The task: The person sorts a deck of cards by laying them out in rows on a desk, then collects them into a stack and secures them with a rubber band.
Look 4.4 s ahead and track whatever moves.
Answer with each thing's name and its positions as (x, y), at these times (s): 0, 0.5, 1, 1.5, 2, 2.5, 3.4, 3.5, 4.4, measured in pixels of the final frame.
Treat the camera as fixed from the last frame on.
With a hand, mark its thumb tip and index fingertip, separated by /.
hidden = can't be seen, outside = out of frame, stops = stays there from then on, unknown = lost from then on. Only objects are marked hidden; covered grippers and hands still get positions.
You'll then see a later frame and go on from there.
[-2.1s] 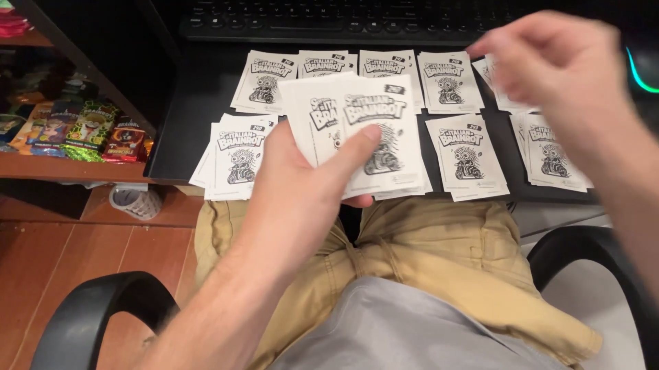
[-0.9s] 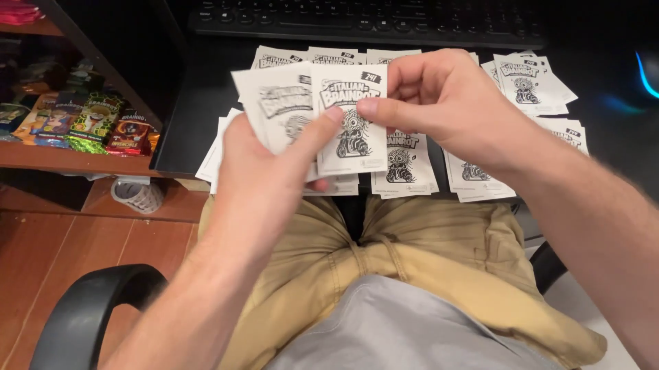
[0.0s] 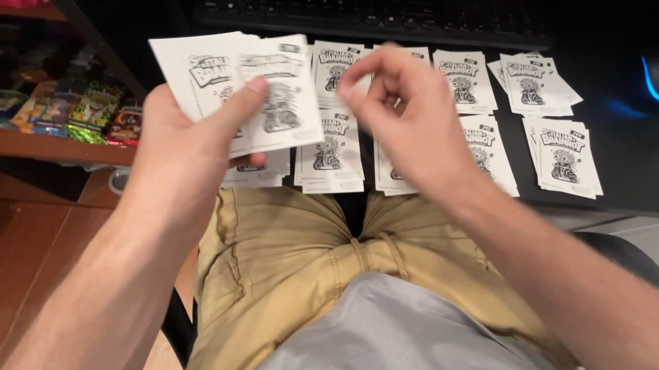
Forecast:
deck of white Brainrot cards: (239, 95) (205, 59) (250, 29) (235, 28) (284, 72) (312, 108) (283, 107) (290, 106) (299, 108)
white Brainrot card: hidden hidden hidden hidden (324, 83) (469, 59) hidden hidden hidden
white Brainrot card: hidden hidden hidden hidden hidden hidden (529, 49) (539, 68) hidden
left hand: (262, 82)/(270, 77) (269, 76)/(254, 71) (284, 71)/(263, 43) (249, 55)/(255, 50) (333, 77)/(328, 62) (338, 102)/(330, 90) (308, 95)/(312, 96) (312, 97)/(316, 96) (349, 117)/(329, 96)
right hand: (341, 89)/(343, 87) (348, 79)/(353, 97) (391, 65)/(389, 88) (398, 57)/(396, 85) (356, 64)/(363, 76) (473, 43)/(487, 21) (545, 30)/(551, 17) (549, 44)/(565, 20) (384, 97)/(393, 105)

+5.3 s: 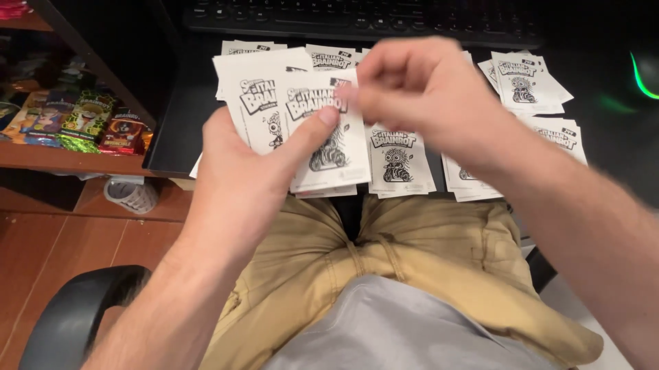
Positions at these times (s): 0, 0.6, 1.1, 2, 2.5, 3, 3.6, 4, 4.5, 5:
deck of white Brainrot cards: (293, 118) (220, 97) (214, 95) (155, 47) (296, 103) (326, 112) (300, 105) (307, 116) (326, 112) (360, 150)
white Brainrot card: hidden hidden hidden hidden (359, 110) (449, 80) hidden hidden hidden hidden
left hand: (332, 113)/(326, 93) (252, 91)/(256, 81) (280, 103)/(280, 97) (182, 38)/(148, 39) (336, 111)/(344, 92) (340, 107)/(338, 100) (328, 103)/(306, 99) (339, 121)/(308, 111) (357, 117)/(351, 103) (375, 151)/(386, 147)
right hand: (336, 95)/(356, 107) (323, 112)/(327, 82) (309, 101)/(335, 113) (349, 86)/(350, 95) (373, 82)/(382, 85) (463, 61)/(476, 34) (426, 74)/(418, 65) unknown

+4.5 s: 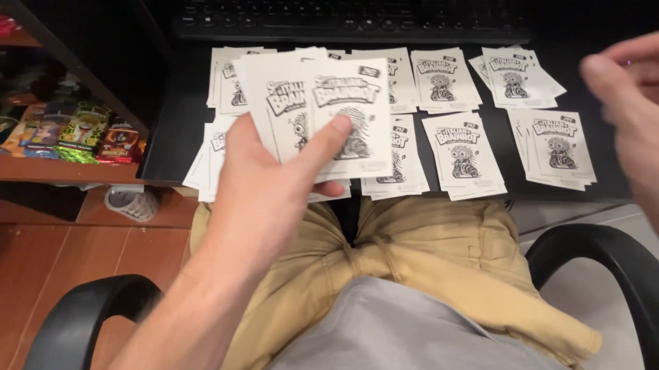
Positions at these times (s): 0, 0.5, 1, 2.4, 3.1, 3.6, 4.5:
deck of white Brainrot cards: (317, 115) (353, 153) (340, 158) (280, 122) (211, 107) (220, 149) (196, 218)
pile of white cards 240: (209, 159) (209, 159) (209, 159) (209, 159) (209, 159) (209, 159) (191, 219)
white Brainrot card: hidden (512, 84) (494, 146) hidden hidden hidden hidden
left hand: (348, 119)/(342, 105) (366, 153)/(378, 149) (360, 158)/(354, 145) (300, 121)/(308, 110) (229, 121)/(191, 70) (194, 179)/(185, 180) (160, 174)/(223, 185)
right hand: (587, 64)/(596, 66) (530, 73)/(547, 58) (508, 119)/(511, 88) (368, 49)/(372, 45) (305, 46)/(306, 56) (245, 220)/(237, 158) (202, 286)/(212, 229)

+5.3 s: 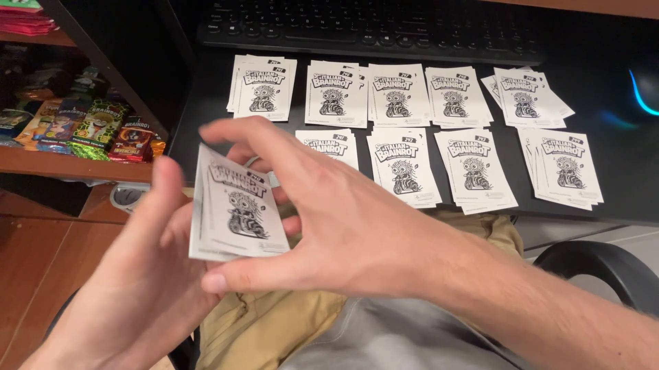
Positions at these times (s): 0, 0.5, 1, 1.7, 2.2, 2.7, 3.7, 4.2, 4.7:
deck of white Brainrot cards: (237, 208) (256, 230) (280, 273) (279, 242) (320, 261) (336, 248) (372, 237) (390, 234) (381, 237)
pile of white cards 241: (329, 150) (329, 150) (329, 150) (329, 195) hidden hidden hidden hidden hidden
pile of white cards 242: (404, 166) (404, 166) (404, 166) (404, 166) (405, 164) (379, 210) hidden hidden hidden
pile of white cards 243: (475, 171) (475, 171) (475, 171) (475, 171) (475, 171) (475, 171) (422, 203) hidden hidden
pile of white cards 244: (561, 168) (561, 168) (561, 168) (561, 168) (561, 168) (561, 168) (561, 168) (563, 167) (536, 200)
left hand: (183, 164)/(281, 168) (253, 204)/(292, 203) (287, 221)/(302, 233) (304, 203)/(320, 205) (334, 226)/(356, 226) (366, 212)/(377, 212) (413, 226)/(414, 214) (411, 256)/(396, 230) (398, 251)/(410, 232)
right hand: (214, 293)/(199, 144) (239, 302)/(192, 174) (286, 298)/(231, 190) (315, 247)/(307, 169) (396, 189)/(390, 149) (389, 220)/(375, 178) (443, 227)/(432, 185) (555, 161)/(569, 135) (536, 232)/(519, 169)

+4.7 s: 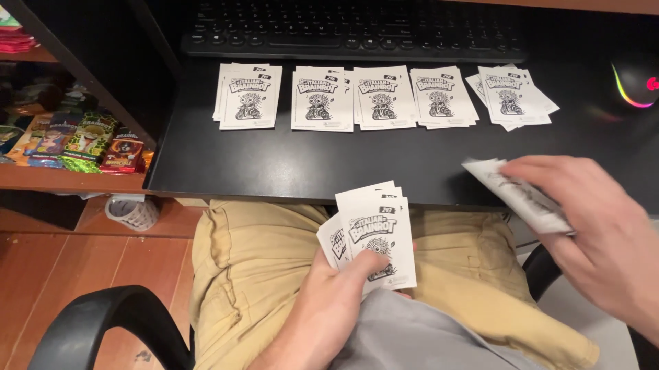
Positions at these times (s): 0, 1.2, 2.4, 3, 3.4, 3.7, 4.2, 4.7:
deck of white Brainrot cards: (371, 238) (269, 243) (258, 249) (274, 247) (288, 256) (286, 252) (299, 249) (286, 254)
pile of white cards 245: (248, 97) (248, 97) (258, 245) hidden hidden hidden hidden hidden
pile of white cards 246: (322, 99) (322, 99) (309, 96) (298, 165) hidden hidden hidden hidden
pile of white cards 247: (384, 98) (384, 98) (384, 98) (384, 98) (375, 97) (357, 119) hidden hidden
pile of white cards 248: (444, 98) (444, 98) (444, 98) (444, 98) (444, 98) (444, 98) (444, 98) (406, 114)
left hand: (388, 251)/(400, 231) (277, 200)/(310, 204) (275, 225)/(293, 214) (279, 196)/(316, 207) (311, 240)/(325, 220) (297, 209)/(324, 222) (310, 236)/(333, 220) (310, 225)/(326, 224)
right hand: (524, 226)/(505, 164) (277, 172)/(269, 97) (292, 121)/(286, 76) (292, 204)/(282, 122) (369, 120)/(364, 83) (366, 142)/(363, 99) (402, 137)/(389, 97) (418, 132)/(410, 103)

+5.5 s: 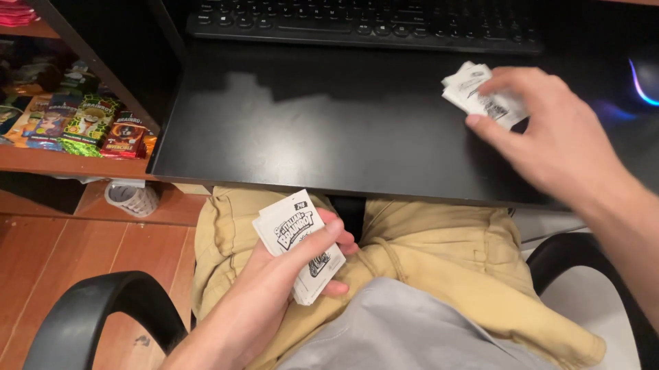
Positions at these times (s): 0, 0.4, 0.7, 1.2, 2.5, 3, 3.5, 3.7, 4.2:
deck of white Brainrot cards: (302, 247) (305, 247) (325, 273) (347, 263) (366, 254) (365, 269) (314, 247) (286, 221) (264, 208)
pile of white cards 249: (484, 97) (326, 253) hidden hidden hidden hidden hidden hidden hidden
yellow rubber band: hidden hidden hidden hidden hidden hidden hidden (348, 116) (359, 162)
left hand: (337, 224)/(341, 225) (322, 229)/(329, 210) (349, 227)/(368, 229) (378, 219)/(407, 224) (359, 238)/(392, 200) (357, 240)/(393, 212) (315, 209)/(345, 184) (313, 175)/(318, 157) (309, 178)/(298, 149)
right hand: (473, 125)/(480, 92) (317, 294)/(305, 232) (339, 321)/(273, 191) (344, 315)/(284, 173) unknown

